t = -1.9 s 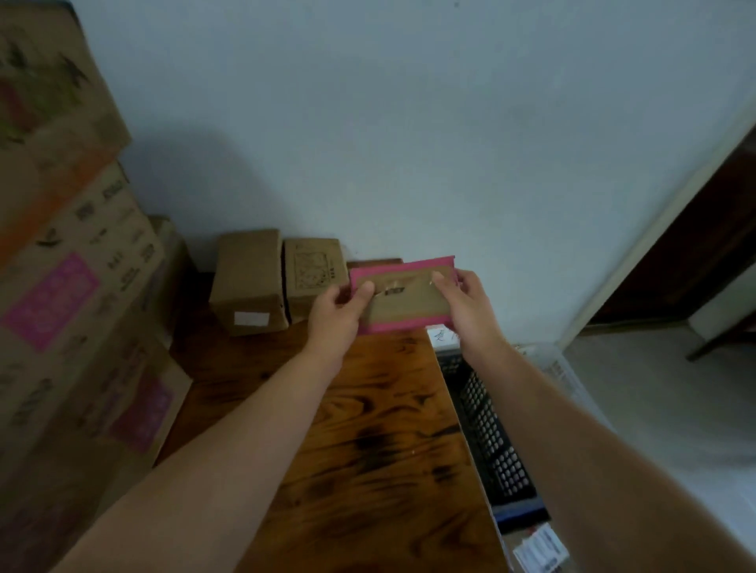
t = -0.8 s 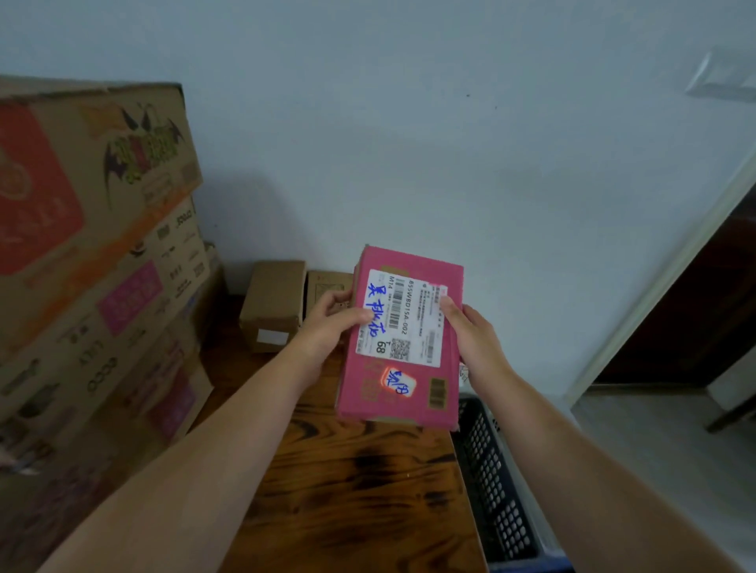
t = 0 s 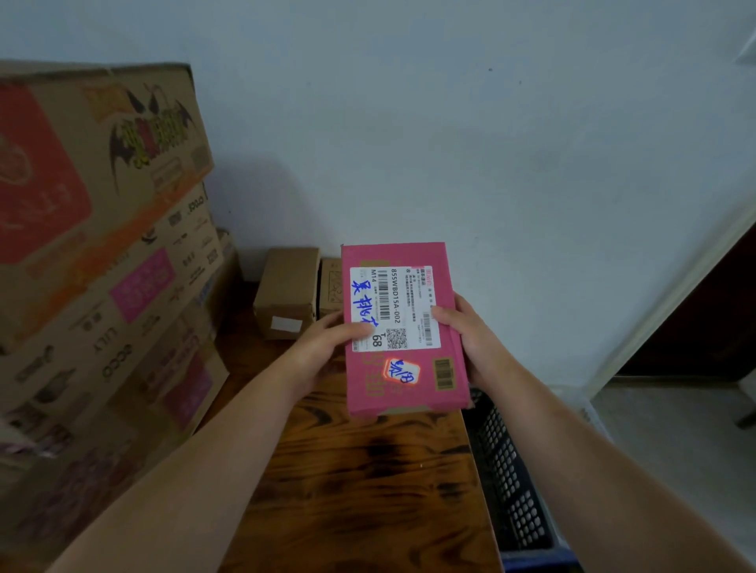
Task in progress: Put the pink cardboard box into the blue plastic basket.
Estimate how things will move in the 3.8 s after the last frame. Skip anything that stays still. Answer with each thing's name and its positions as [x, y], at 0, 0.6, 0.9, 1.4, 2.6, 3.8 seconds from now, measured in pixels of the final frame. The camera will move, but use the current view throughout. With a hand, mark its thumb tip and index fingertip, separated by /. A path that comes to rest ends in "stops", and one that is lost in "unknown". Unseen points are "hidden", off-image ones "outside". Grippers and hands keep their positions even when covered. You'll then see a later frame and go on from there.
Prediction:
pink cardboard box: [403, 327] [382, 300] [404, 330] [472, 392] outside outside
left hand: [373, 330]/[367, 317] [360, 304]/[342, 298] [332, 297]/[342, 298] [406, 360]/[414, 359] [646, 559]/[645, 550] outside/[611, 568]
right hand: [423, 315]/[425, 293] [426, 330]/[441, 310] [452, 352]/[461, 321] [528, 413]/[542, 400] outside outside

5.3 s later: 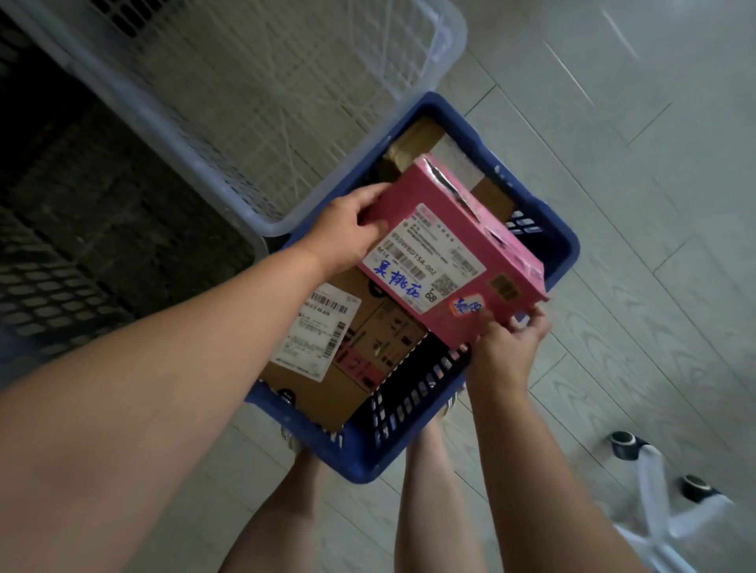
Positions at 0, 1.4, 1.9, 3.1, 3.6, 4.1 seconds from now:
pink cardboard box: [449, 253] [439, 276] [447, 276] [418, 299] stops
left hand: [388, 221]/[394, 182] [388, 219]/[385, 203] [387, 306]/[363, 262] [355, 279]/[326, 297] [394, 261]/[363, 236] [400, 268]/[364, 247]
right hand: [480, 311]/[514, 296] [498, 298]/[508, 307] [507, 309]/[516, 319] [477, 324]/[483, 319] [472, 312]/[517, 289] [458, 235]/[466, 247]

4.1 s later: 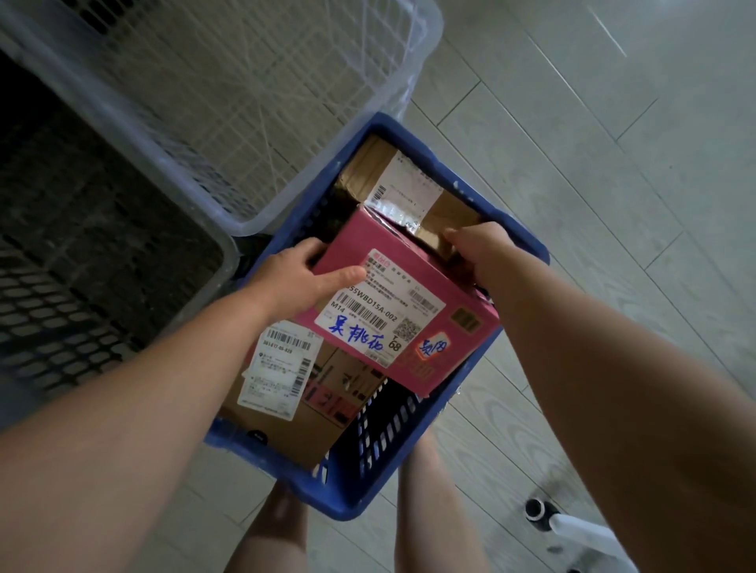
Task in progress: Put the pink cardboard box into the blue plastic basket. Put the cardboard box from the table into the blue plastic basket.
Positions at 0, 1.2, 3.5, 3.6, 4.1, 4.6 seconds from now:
pink cardboard box: [397, 300] [402, 293] [376, 254] stops
left hand: [373, 266]/[342, 246] [375, 259]/[345, 196] unknown
right hand: [441, 233]/[449, 245] [436, 295]/[494, 274] unknown

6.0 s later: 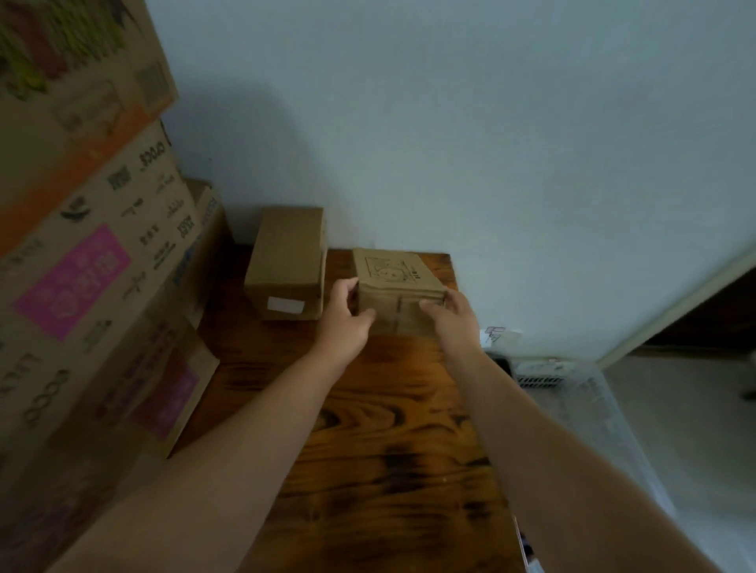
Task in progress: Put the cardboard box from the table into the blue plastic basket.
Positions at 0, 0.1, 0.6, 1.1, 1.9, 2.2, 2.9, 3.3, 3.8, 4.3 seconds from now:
small brown cardboard box with printed drawing: [398, 291] [399, 307] [374, 388] [415, 418] [492, 462] outside outside outside outside outside
left hand: [370, 308]/[362, 276] [365, 315]/[353, 277] [322, 363]/[320, 335] [380, 426]/[344, 330] [457, 435]/[434, 396] [643, 561]/[583, 466] outside outside/[532, 566] [514, 570]/[503, 555] [568, 560]/[547, 534]
right hand: [422, 300]/[432, 285] [426, 309]/[439, 291] [397, 412]/[428, 348] [466, 348]/[442, 344] [530, 505]/[535, 440] outside outside outside outside outside

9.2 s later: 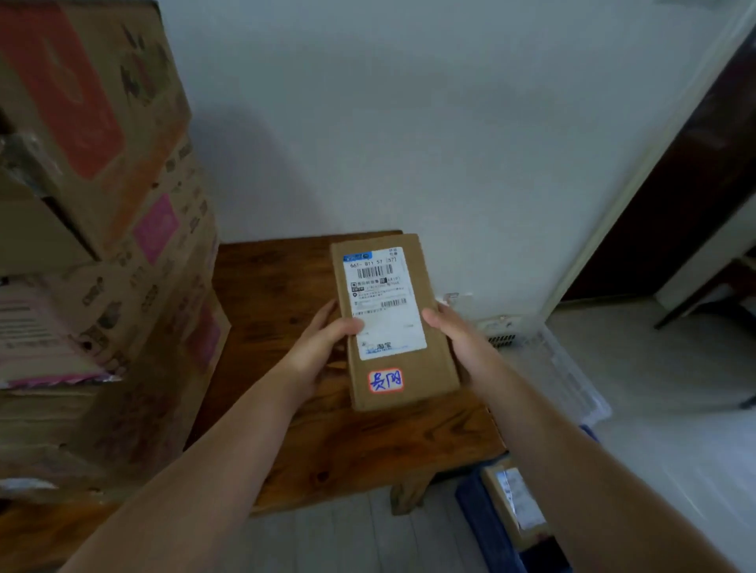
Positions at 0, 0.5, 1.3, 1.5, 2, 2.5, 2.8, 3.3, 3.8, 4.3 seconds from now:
long brown cardboard box with red-edged sticker: [392, 320] [542, 372] [614, 467] [587, 483] [552, 513] [549, 511] [548, 509] [556, 504] [553, 503] [547, 501]
left hand: [364, 325]/[346, 299] [549, 375]/[516, 335] [623, 449]/[614, 443] [593, 459]/[580, 457] [552, 491]/[547, 489] [555, 493]/[547, 485] [550, 489]/[541, 482] [505, 492]/[498, 510] [497, 482]/[495, 496] [535, 465]/[515, 474]
right hand: [418, 312]/[407, 305] [606, 383]/[590, 367] [668, 449]/[651, 436] [632, 459]/[615, 448] [589, 486]/[576, 480] [585, 485]/[570, 477] [582, 486]/[568, 475] [562, 474]/[552, 456] [554, 485]/[543, 459] [573, 485]/[568, 456]

